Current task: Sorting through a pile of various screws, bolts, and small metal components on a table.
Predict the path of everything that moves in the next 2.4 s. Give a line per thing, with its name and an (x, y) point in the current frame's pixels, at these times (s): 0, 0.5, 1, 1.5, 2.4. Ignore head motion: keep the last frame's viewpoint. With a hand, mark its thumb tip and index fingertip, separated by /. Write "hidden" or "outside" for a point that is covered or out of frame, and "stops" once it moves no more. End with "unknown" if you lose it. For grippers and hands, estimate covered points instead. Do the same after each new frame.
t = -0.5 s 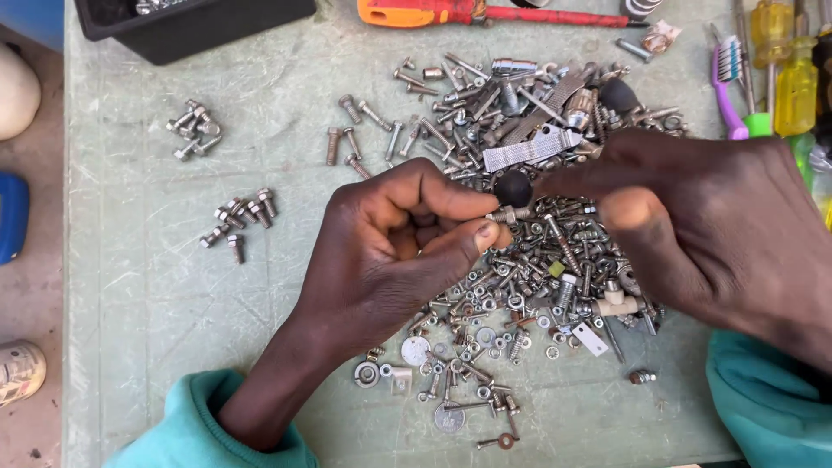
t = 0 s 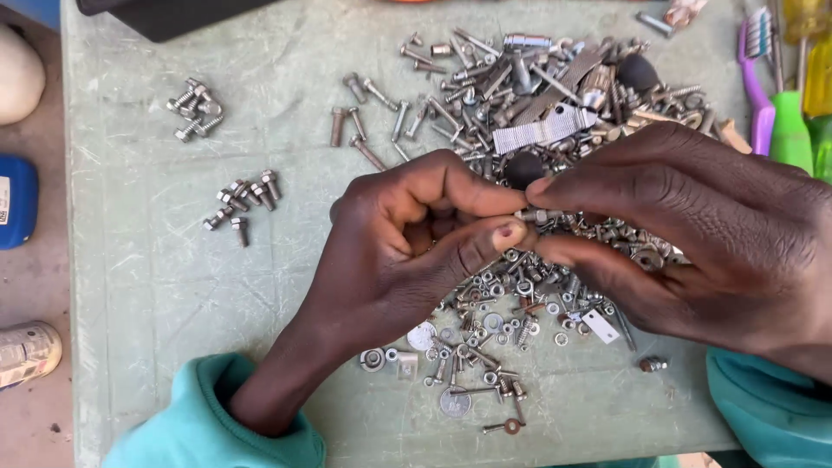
small steel hex bolt with nut: (537, 216) (537, 218) (540, 222) (553, 238) (570, 259)
left hand: (514, 244)/(515, 216) (520, 237)/(512, 225) (517, 244)/(511, 223) (530, 266)/(526, 246) (525, 284)/(531, 268)
right hand: (545, 258)/(543, 192) (619, 199)/(568, 234) (540, 232)/(543, 197) (575, 250)/(554, 239) (591, 239)/(563, 255)

